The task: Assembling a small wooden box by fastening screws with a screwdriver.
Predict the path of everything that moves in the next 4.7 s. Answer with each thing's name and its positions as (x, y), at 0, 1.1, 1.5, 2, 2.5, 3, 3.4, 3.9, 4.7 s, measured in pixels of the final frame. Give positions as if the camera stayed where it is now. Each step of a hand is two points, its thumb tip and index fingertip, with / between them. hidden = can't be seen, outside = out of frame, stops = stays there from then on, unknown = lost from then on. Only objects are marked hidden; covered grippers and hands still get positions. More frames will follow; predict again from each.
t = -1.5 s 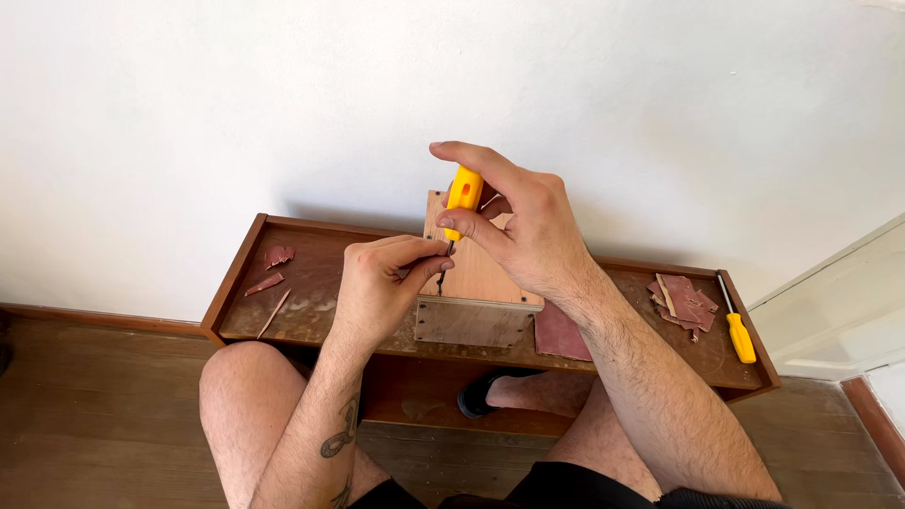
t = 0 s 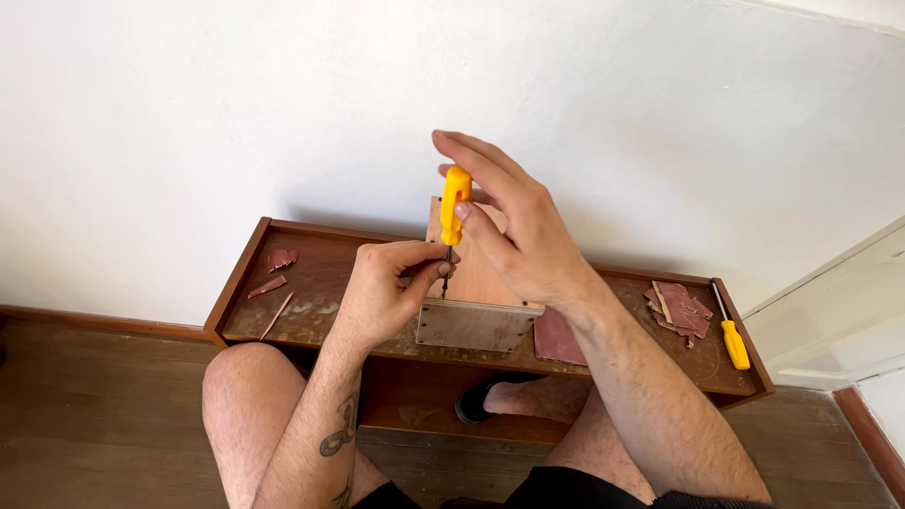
left hand: (446, 264)/(454, 257) (459, 273)/(468, 261) (455, 265)/(467, 260) (415, 250)/(437, 205) (480, 202)/(457, 178) (478, 202)/(476, 178) (490, 198)/(475, 181) (455, 186)/(467, 147) (475, 193)/(469, 154)
right hand: (459, 204)/(437, 138) (440, 205)/(449, 153) (458, 191)/(463, 133) (448, 207)/(454, 179) (429, 240)/(442, 226) (492, 303)/(485, 266) (503, 285)/(487, 269) stops

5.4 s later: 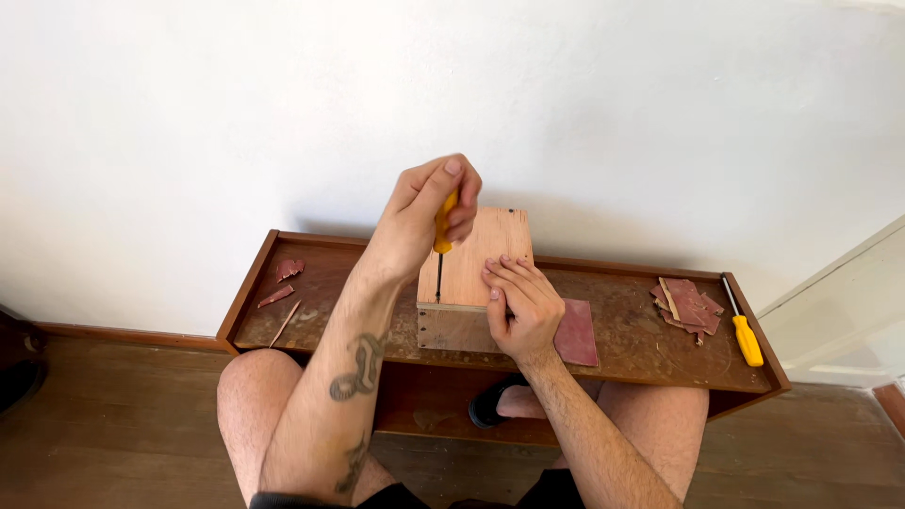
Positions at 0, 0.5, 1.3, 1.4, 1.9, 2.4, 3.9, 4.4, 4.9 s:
yellow-handled screwdriver: (443, 238) (445, 243) (444, 238) (444, 238) (444, 235) (449, 265) hidden (422, 229) (438, 239)
left hand: (455, 162)/(456, 222) (463, 167)/(453, 216) (450, 170)/(466, 220) (403, 156)/(439, 198) (462, 169)/(470, 202) (494, 221)/(463, 257) (442, 159)/(464, 198) (403, 171)/(424, 178) (437, 154)/(439, 205)

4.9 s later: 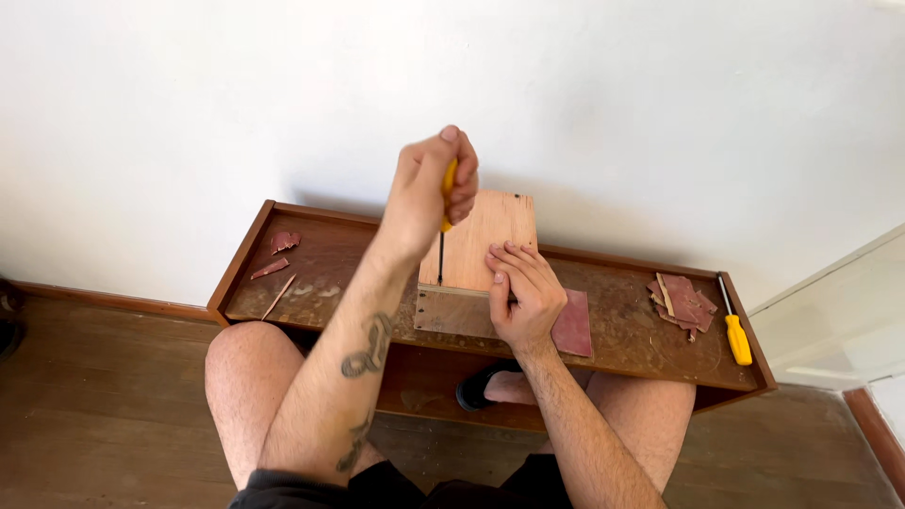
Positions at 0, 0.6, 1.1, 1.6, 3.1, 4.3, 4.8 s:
yellow-handled screwdriver: (447, 216) (454, 223) (449, 237) (462, 217) (460, 221) hidden (446, 244)
left hand: (453, 127)/(451, 181) (484, 171)/(459, 226) (471, 151)/(465, 200) (474, 131)/(470, 188) (485, 140)/(477, 202) (449, 136)/(475, 190) (477, 156)/(472, 207)

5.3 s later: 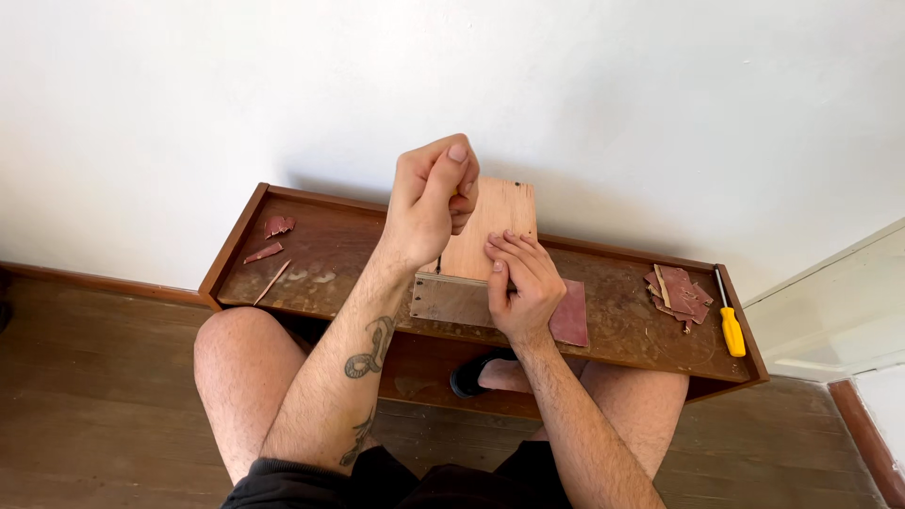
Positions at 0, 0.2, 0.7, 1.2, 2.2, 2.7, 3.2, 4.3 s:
yellow-handled screwdriver: (451, 219) (445, 222) (444, 206) (446, 221) (466, 211) (438, 273) (507, 266) (551, 209)
left hand: (448, 139)/(464, 186) (459, 149)/(460, 201) (437, 133)/(455, 173) (465, 160)/(457, 208) (483, 165)/(483, 211) (489, 358)/(459, 351) (520, 346)/(542, 350) (426, 264)/(417, 219)
right hand: (497, 259)/(483, 251) (498, 256)/(483, 249) (497, 258)/(483, 252) (496, 259)/(482, 252) (494, 256)/(481, 248) (490, 269)/(485, 245) (517, 289)/(492, 290) (555, 208)/(538, 219)

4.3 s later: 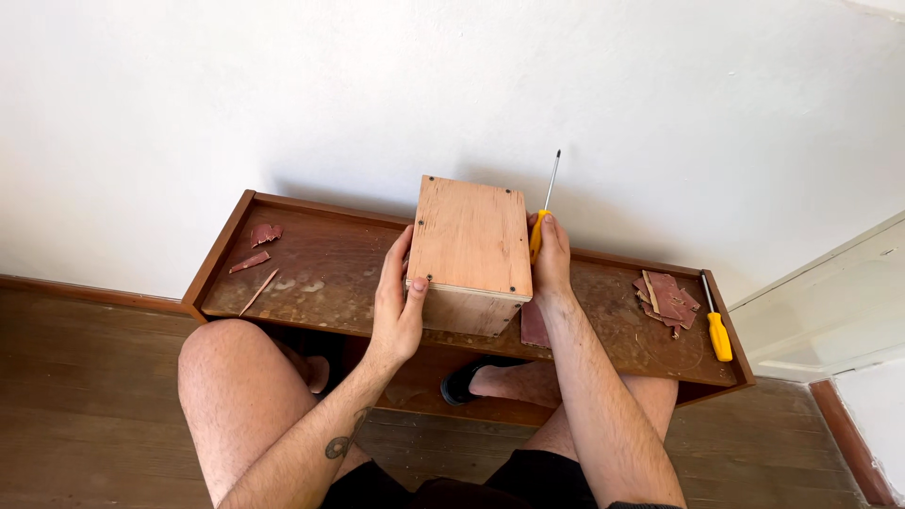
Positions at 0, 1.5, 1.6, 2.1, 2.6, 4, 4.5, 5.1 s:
yellow-handled screwdriver: (543, 215) (449, 344) (448, 339) (343, 282) (363, 278) (397, 292) (446, 244) (523, 186)
left hand: (419, 272)/(410, 227) (443, 365)/(453, 304) (437, 338)/(452, 323) (332, 269)/(358, 281) (339, 253)/(369, 271) (387, 268)/(407, 290) (423, 222)/(449, 236) (468, 235)/(474, 222)
right hand: (547, 214)/(530, 225) (467, 341)/(467, 327) (453, 357)/(461, 330) (631, 293)/(635, 285) (634, 286)/(637, 282) (462, 261)/(464, 268) (459, 318)/(454, 233) (535, 151)/(560, 94)

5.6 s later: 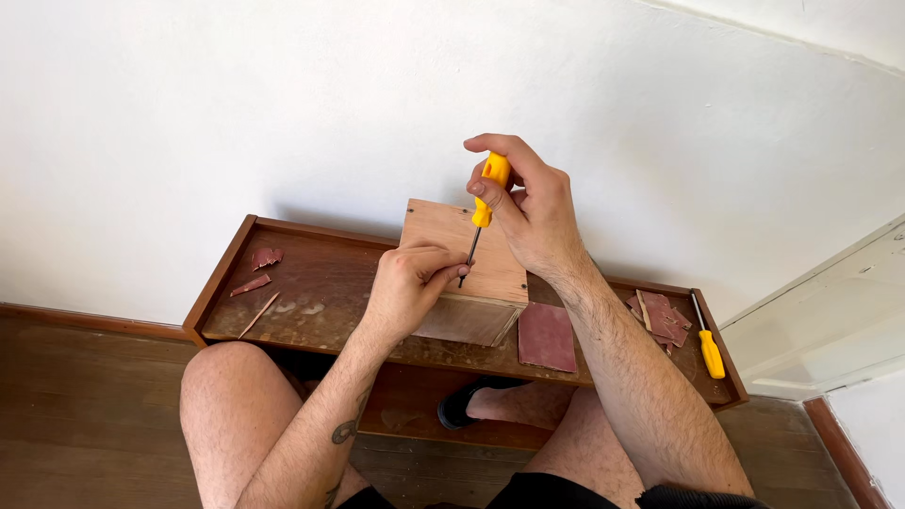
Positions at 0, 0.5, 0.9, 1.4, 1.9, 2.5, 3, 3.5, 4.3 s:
right hand: (474, 178)/(469, 144) (509, 169)/(478, 137) (501, 171)/(489, 136) (483, 170)/(484, 145) (503, 164)/(476, 132) (464, 196)/(470, 153) (513, 182)/(481, 127) (497, 172)/(472, 134) (494, 177)/(475, 137)

